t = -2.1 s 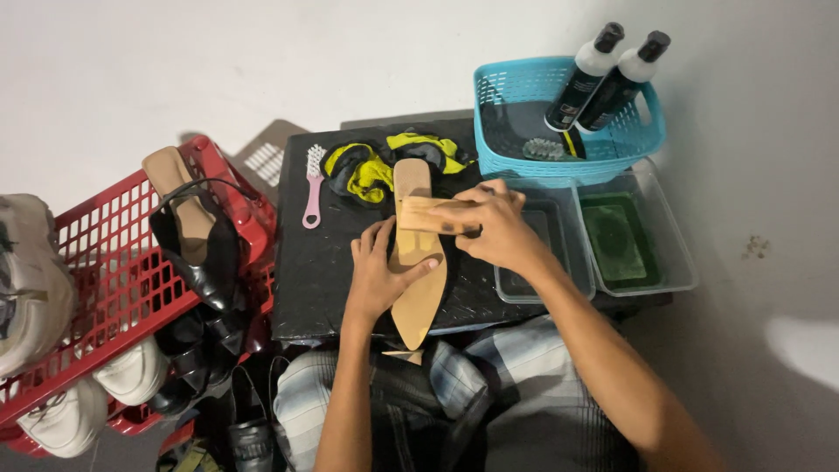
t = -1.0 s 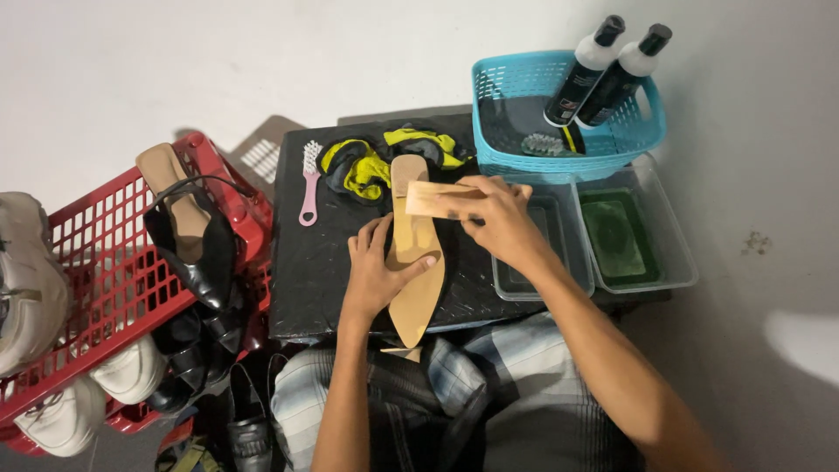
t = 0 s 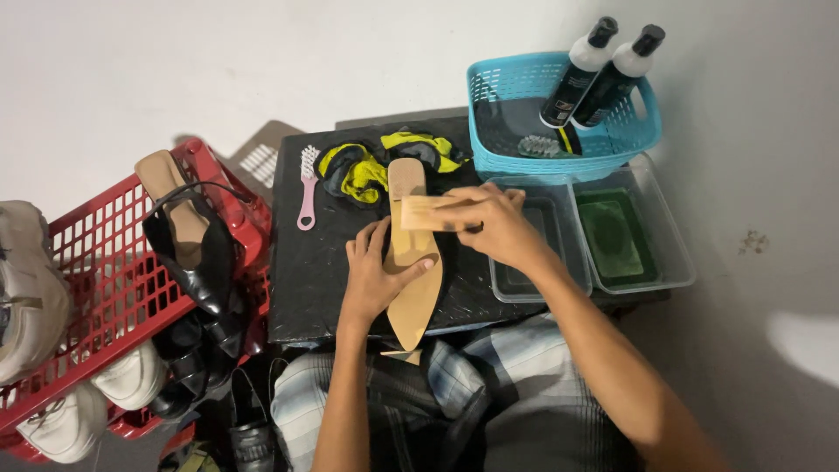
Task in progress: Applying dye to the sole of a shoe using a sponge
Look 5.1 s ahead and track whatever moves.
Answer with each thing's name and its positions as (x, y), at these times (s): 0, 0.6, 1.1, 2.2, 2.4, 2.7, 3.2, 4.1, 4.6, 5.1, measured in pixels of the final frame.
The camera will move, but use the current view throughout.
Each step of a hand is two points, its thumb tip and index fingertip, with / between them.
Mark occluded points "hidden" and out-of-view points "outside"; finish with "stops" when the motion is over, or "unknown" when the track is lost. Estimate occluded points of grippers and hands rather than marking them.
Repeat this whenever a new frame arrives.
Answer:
wooden shoe brush: (443, 212) (440, 212) (443, 206) (445, 204) (440, 212) (441, 213) (445, 202) (428, 206) (428, 208) (423, 213)
right hand: (463, 232)/(435, 216) (455, 238)/(429, 213) (462, 230)/(432, 208) (467, 228)/(433, 203) (466, 235)/(430, 213) (465, 234)/(429, 212) (465, 229)/(436, 208) (457, 244)/(412, 211) (460, 241)/(416, 217) (446, 242)/(407, 221)

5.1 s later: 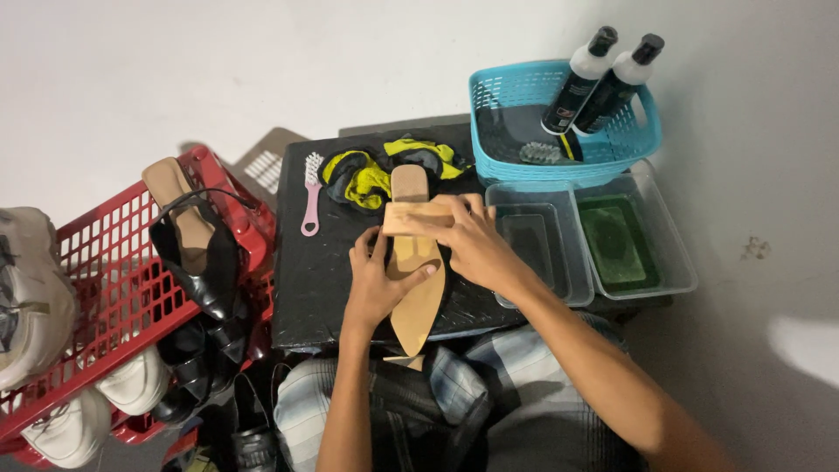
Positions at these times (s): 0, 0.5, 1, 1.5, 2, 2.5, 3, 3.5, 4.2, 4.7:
wooden shoe brush: (426, 218) (426, 220) (438, 210) (451, 208) (445, 216) (446, 208) (442, 213) stops
right hand: (448, 247)/(410, 226) (448, 246)/(407, 222) (456, 239)/(422, 210) (468, 233)/(433, 206) (467, 240)/(432, 217) (465, 235)/(431, 208) (463, 239)/(426, 210) (451, 242)/(432, 221) (448, 251)/(441, 233) (450, 236)/(423, 207)

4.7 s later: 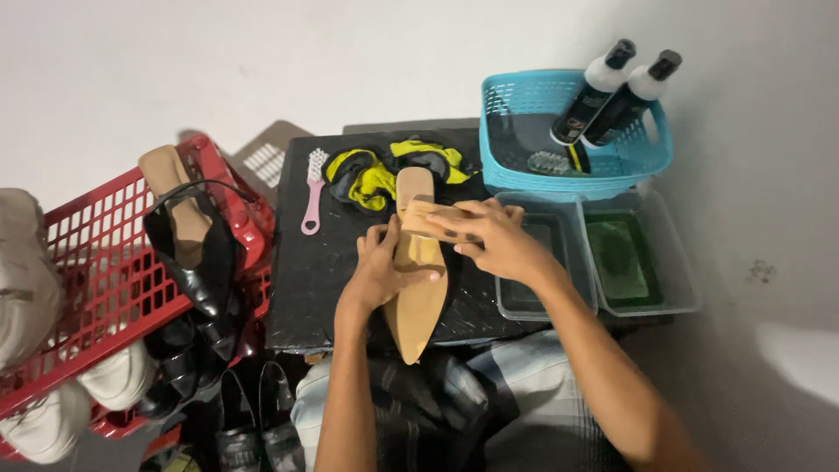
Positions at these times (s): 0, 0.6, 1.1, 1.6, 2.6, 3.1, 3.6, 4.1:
right hand: (455, 245)/(429, 214) (460, 248)/(434, 222) (472, 246)/(441, 220) (468, 246)/(434, 223) (462, 246)/(430, 225) (467, 238)/(438, 219) (465, 247)/(433, 227) (465, 247)/(432, 221)

